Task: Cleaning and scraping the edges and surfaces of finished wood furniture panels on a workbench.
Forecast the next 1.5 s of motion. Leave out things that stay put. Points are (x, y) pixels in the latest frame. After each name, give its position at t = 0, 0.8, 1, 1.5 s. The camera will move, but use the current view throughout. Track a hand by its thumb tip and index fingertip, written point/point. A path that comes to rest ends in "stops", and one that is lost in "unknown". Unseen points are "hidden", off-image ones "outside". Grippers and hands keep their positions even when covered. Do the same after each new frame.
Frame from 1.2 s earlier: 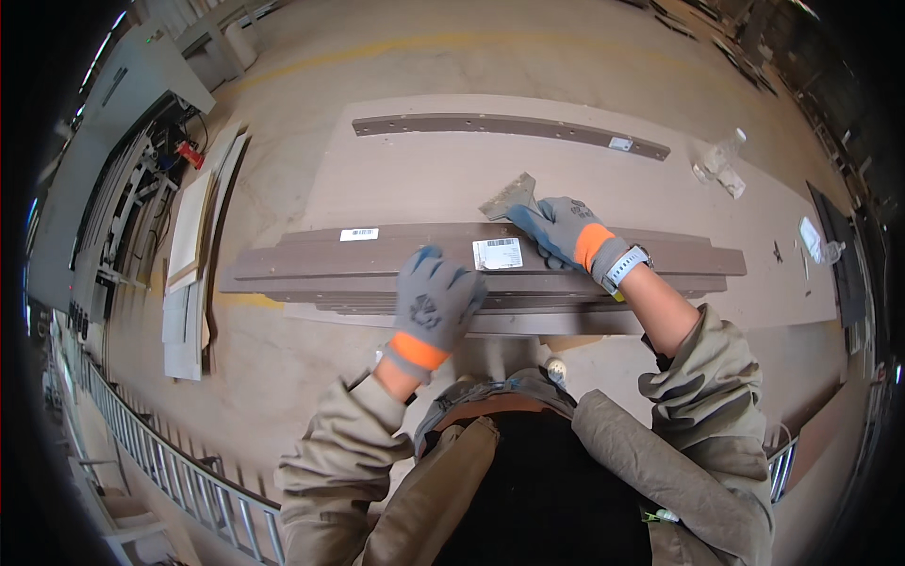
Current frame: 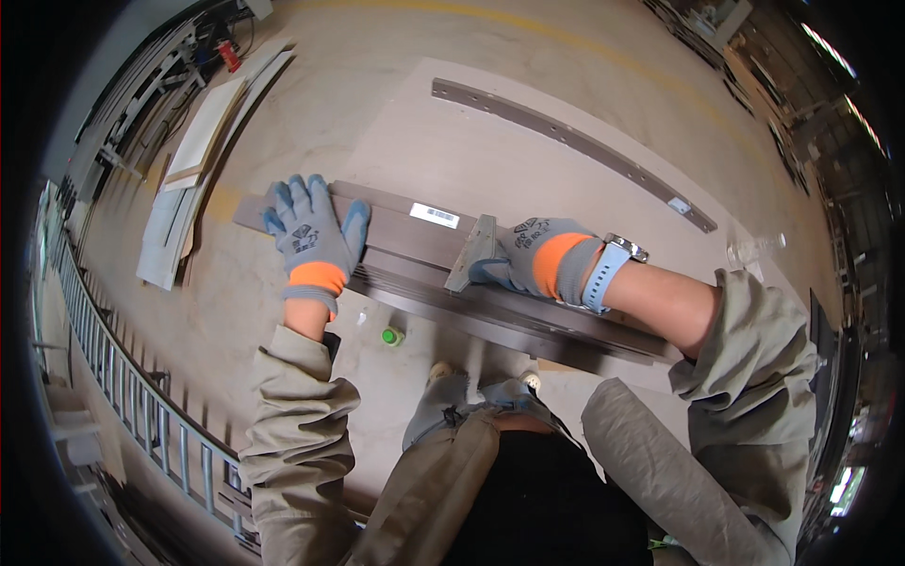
flat metal scraper: (474, 253) (416, 230) (353, 222) (295, 209)
left hand: (357, 206)/(313, 178) (545, 331)/(536, 279) (537, 323)/(541, 280) (538, 303)/(540, 270)
right hand: (482, 268)/(508, 263) (421, 243)/(463, 227) (345, 244)/(381, 220) (299, 218)/(328, 204)

